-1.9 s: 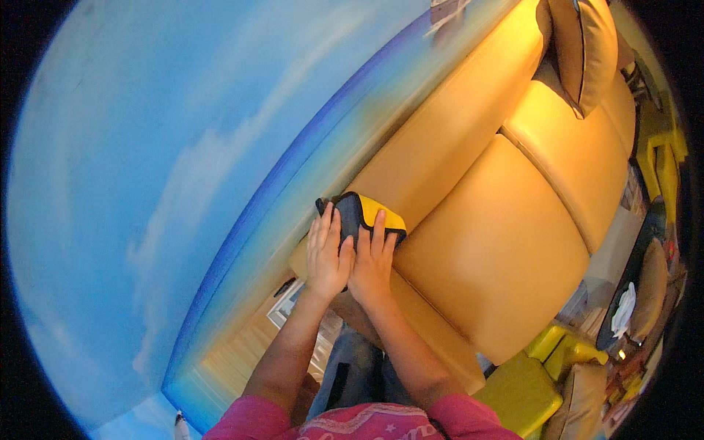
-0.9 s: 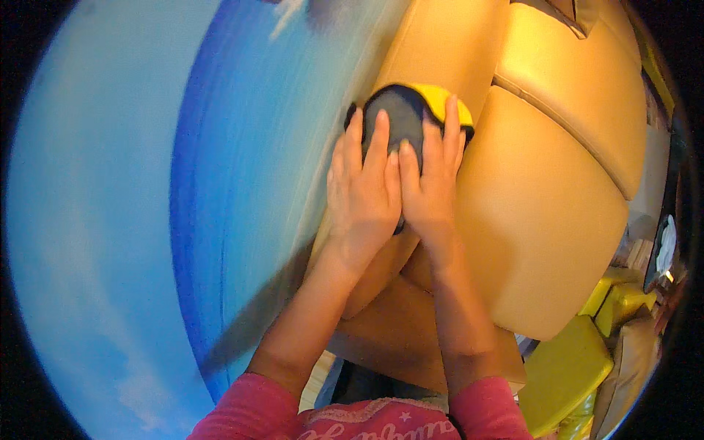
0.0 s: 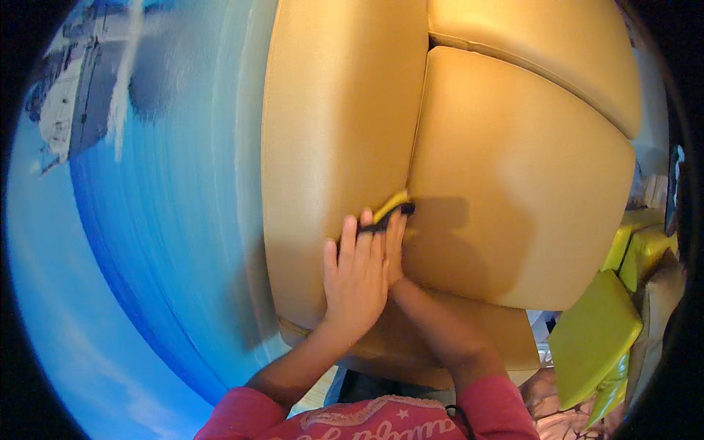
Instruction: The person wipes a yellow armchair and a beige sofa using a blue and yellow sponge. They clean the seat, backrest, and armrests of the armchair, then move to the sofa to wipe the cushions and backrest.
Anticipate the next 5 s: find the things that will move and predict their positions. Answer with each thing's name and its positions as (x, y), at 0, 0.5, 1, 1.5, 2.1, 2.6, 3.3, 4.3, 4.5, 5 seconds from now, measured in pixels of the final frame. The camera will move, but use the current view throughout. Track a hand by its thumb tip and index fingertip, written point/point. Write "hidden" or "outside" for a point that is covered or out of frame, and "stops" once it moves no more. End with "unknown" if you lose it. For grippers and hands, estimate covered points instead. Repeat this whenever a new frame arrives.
blue-gray and yellow cleaning cloth: (387, 217) (387, 143) (320, 121) (359, 146) (434, 99) (447, 79) (423, 205) (435, 306) (455, 351) (555, 397)
left hand: (382, 263)/(371, 232) (395, 210)/(370, 166) (294, 152)/(275, 128) (366, 157)/(333, 110) (410, 119)/(403, 86) (444, 113)/(435, 98) (420, 253)/(410, 227) (413, 325)/(414, 304) (412, 358)/(423, 330) (526, 405)/(534, 407)
right hand: (364, 226)/(380, 200) (379, 131)/(399, 105) (299, 127)/(306, 87) (351, 142)/(350, 111) (389, 143)/(400, 117) (438, 80)/(443, 57) (410, 218)/(416, 196) (449, 305)/(456, 297) (469, 363)/(495, 351) (547, 401)/(571, 394)

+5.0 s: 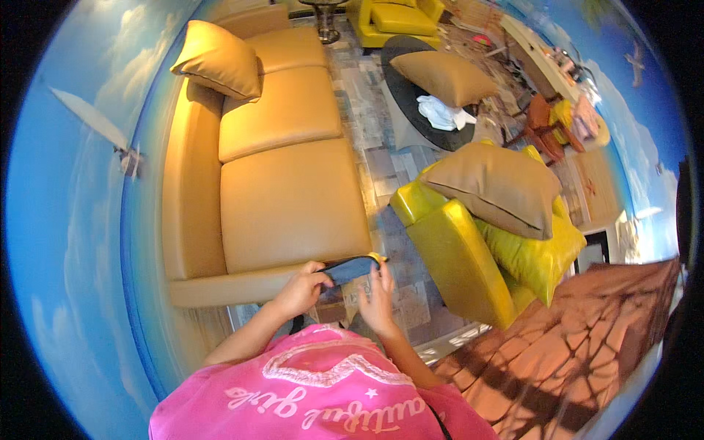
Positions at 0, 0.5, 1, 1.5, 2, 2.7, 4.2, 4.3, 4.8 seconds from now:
blue-gray and yellow cleaning cloth: (350, 269) (376, 231) (357, 174) (292, 156) (276, 179) (259, 176) (263, 218) (251, 231) (266, 238)
left hand: (320, 285)/(331, 283) (356, 258)/(359, 251) (348, 196)/(346, 187) (297, 175)/(288, 170) (293, 176)/(277, 183) (273, 172)/(260, 182) (276, 215)/(265, 229) (264, 226)/(253, 241) (276, 233)/(267, 249)
right hand: (363, 286)/(376, 263) (391, 241)/(390, 221) (375, 175)/(365, 156) (313, 149)/(291, 141) (292, 171)/(277, 171) (275, 171)/(259, 165) (274, 210)/(262, 215) (262, 223)/(250, 228) (277, 226)/(264, 234)

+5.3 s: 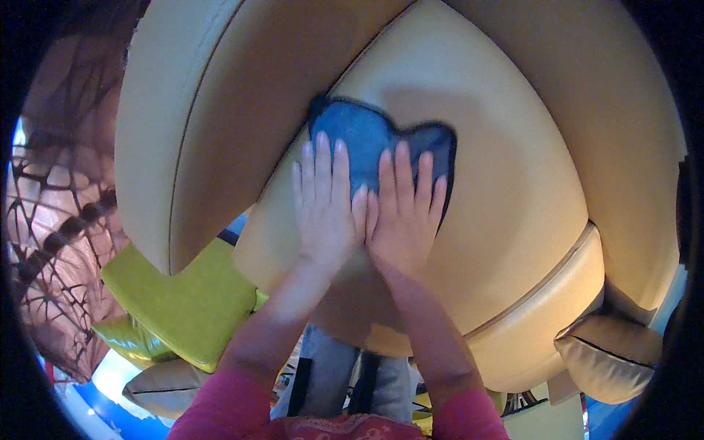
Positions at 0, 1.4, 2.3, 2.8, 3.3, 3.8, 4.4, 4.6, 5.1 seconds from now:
blue-gray and yellow cleaning cloth: (376, 152) (432, 293) (486, 283) (424, 308) (425, 303) (375, 286) (343, 296) (358, 306) (293, 266)
left hand: (361, 188)/(338, 142) (412, 317)/(419, 295) (462, 304)/(476, 280) (411, 330)/(403, 312) (419, 325)/(405, 308) (380, 307)/(349, 294) (351, 311)/(320, 304) (369, 324)/(342, 315) (302, 285)/(277, 273)
right hand: (374, 196)/(386, 154) (419, 316)/(437, 300) (465, 303)/(494, 292) (414, 330)/(431, 313) (426, 324)/(432, 306) (385, 304)/(382, 283) (358, 309)/(341, 296) (371, 323)/(358, 310) (308, 282)/(287, 267)

